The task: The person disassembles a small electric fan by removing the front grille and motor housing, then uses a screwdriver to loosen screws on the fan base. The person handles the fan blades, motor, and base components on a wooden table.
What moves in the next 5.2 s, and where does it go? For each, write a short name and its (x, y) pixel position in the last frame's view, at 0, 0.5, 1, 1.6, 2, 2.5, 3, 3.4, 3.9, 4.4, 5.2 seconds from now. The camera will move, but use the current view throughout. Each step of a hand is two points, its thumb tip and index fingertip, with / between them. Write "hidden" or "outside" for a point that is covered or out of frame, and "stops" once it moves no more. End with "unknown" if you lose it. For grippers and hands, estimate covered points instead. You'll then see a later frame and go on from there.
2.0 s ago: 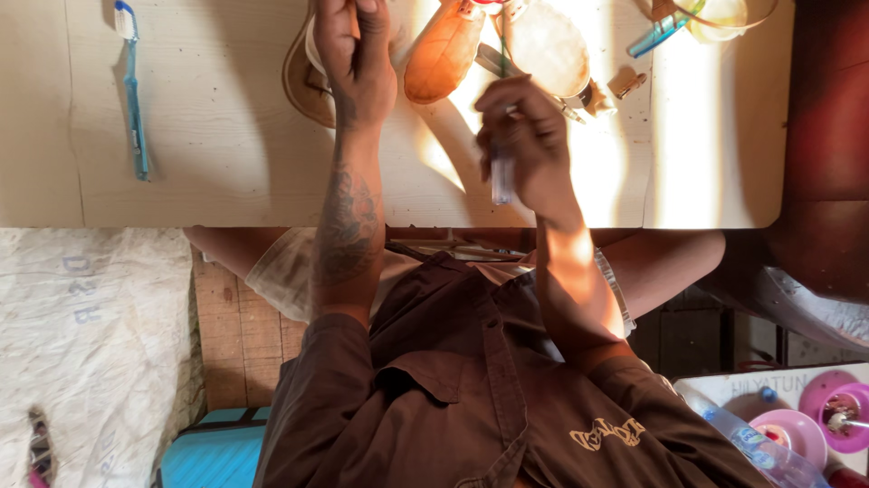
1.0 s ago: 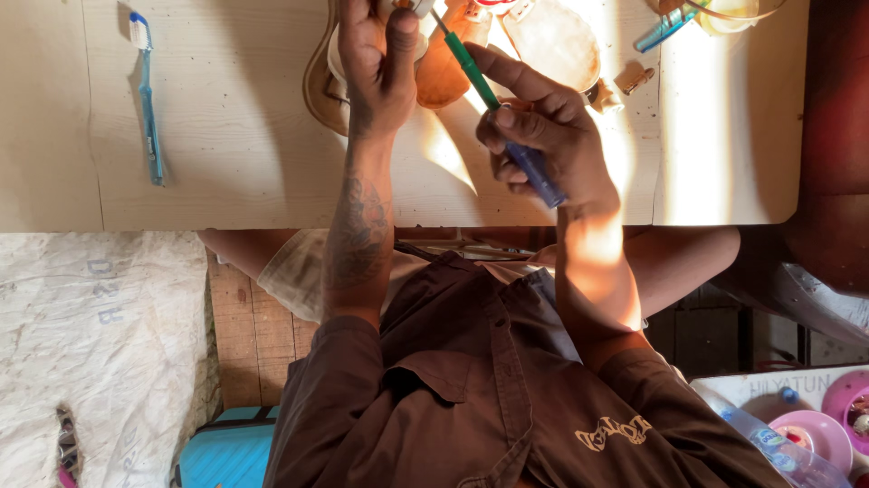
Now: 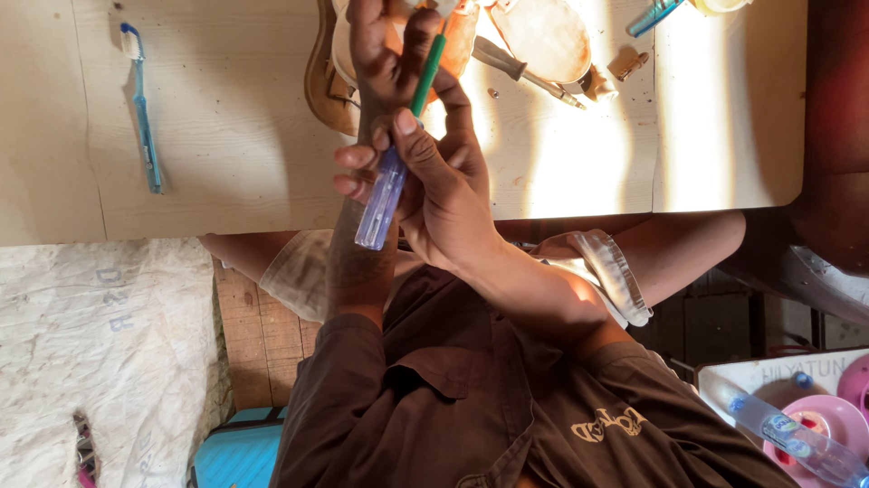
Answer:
green screwdriver with clear handle: (411, 122) (521, 68) (525, 57) (488, 113) (459, 134) (459, 124) (471, 111) (472, 100) (469, 103) (472, 77) (515, 63)
cream fan base with neck: (369, 47) (388, 49) (383, 48) (361, 47) (372, 45) (379, 45) (372, 47) (369, 46) (362, 46) (364, 49) (375, 50)
left hand: (434, 19)/outside (459, 41)/outside (468, 57)/(455, 5) (417, 20)/outside (435, 32)/outside (454, 43)/outside (457, 33)/outside (457, 33)/outside (439, 28)/outside (435, 23)/outside (453, 38)/outside
right hand: (416, 127)/(422, 67) (498, 38)/(480, 32) (505, 45)/(489, 55) (491, 93)/(473, 51) (466, 104)/(463, 38) (459, 90)/(473, 26) (462, 80)/(471, 15) (460, 82)/(482, 17) (456, 86)/(461, 14) (462, 64)/(490, 1) (490, 25)/(475, 34)

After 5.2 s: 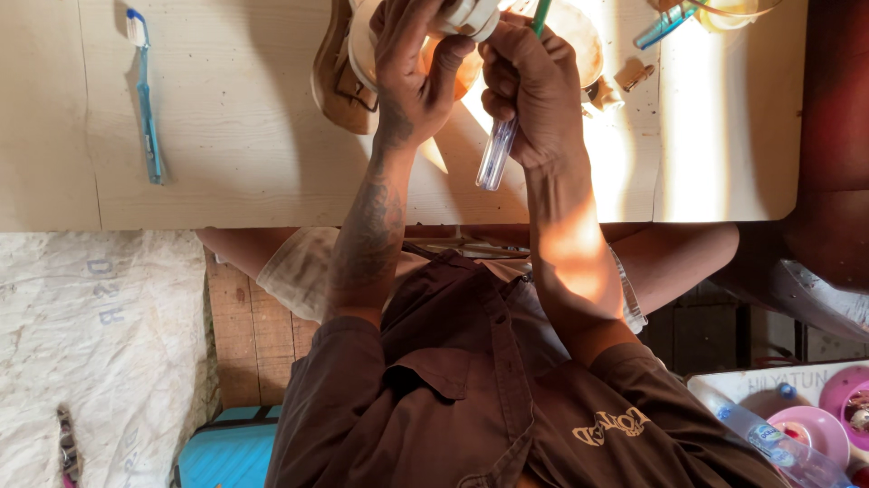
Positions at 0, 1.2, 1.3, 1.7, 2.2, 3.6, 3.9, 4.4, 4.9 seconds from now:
green screwdriver with clear handle: (527, 65) (474, 124) (513, 117) (565, 55) (587, 78) hidden hidden hidden (582, 108)
black-handled screwdriver: (530, 75) (530, 75) (530, 75) (530, 75) (530, 75) (530, 48) (520, 52) (513, 56) (502, 82)
cream fan base with neck: (387, 47) (374, 63) (375, 66) (373, 76) (374, 77) (368, 61) stops
left hand: (464, 38)/outside (368, 11)/(344, 53) (370, 17)/(347, 56) (382, 28)/(363, 68) (389, 35)/(369, 63) outside/(378, 3) outside outside (389, 10)/outside
right hand: (503, 27)/(488, 35) (461, 116)/(455, 86) (496, 96)/(503, 61) (556, 66)/(562, 50) (526, 78)/(534, 63) (542, 53)/(555, 26) (524, 69)/(539, 44) (556, 53)/(527, 47) (521, 121)/(501, 60)

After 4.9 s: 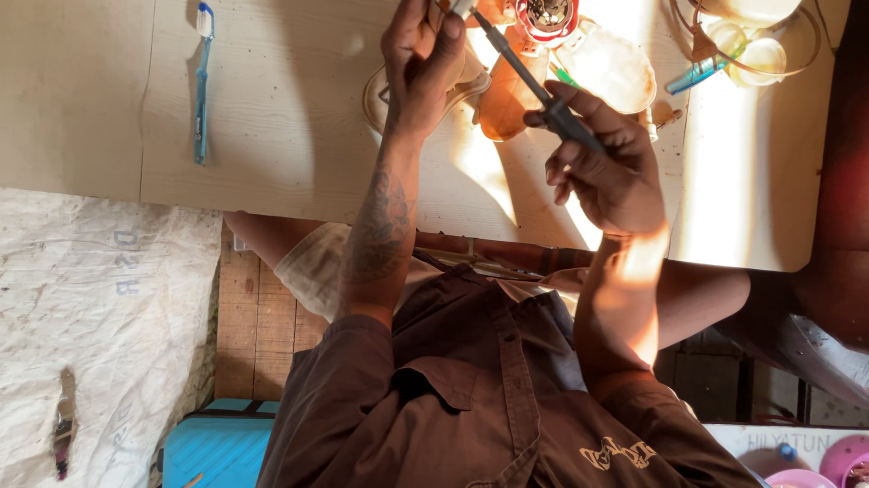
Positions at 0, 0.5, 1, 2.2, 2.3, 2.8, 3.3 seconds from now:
black-handled screwdriver: (550, 104) (562, 121) (560, 123) (585, 94) (573, 90) (578, 84) (584, 84)
cream fan base with neck: (426, 70) (432, 68) (431, 70) (457, 60) stops
left hand: (457, 27)/outside (475, 44)/outside (475, 52)/outside (503, 65)/outside (516, 77)/outside (517, 87)/(505, 8) (515, 87)/(503, 13)
right hand: (566, 140)/(554, 84) (569, 135)/(569, 118) (572, 117)/(552, 132) (552, 74)/(530, 80) (537, 65)/(519, 67) (522, 75)/(522, 70) (519, 79)/(532, 71)

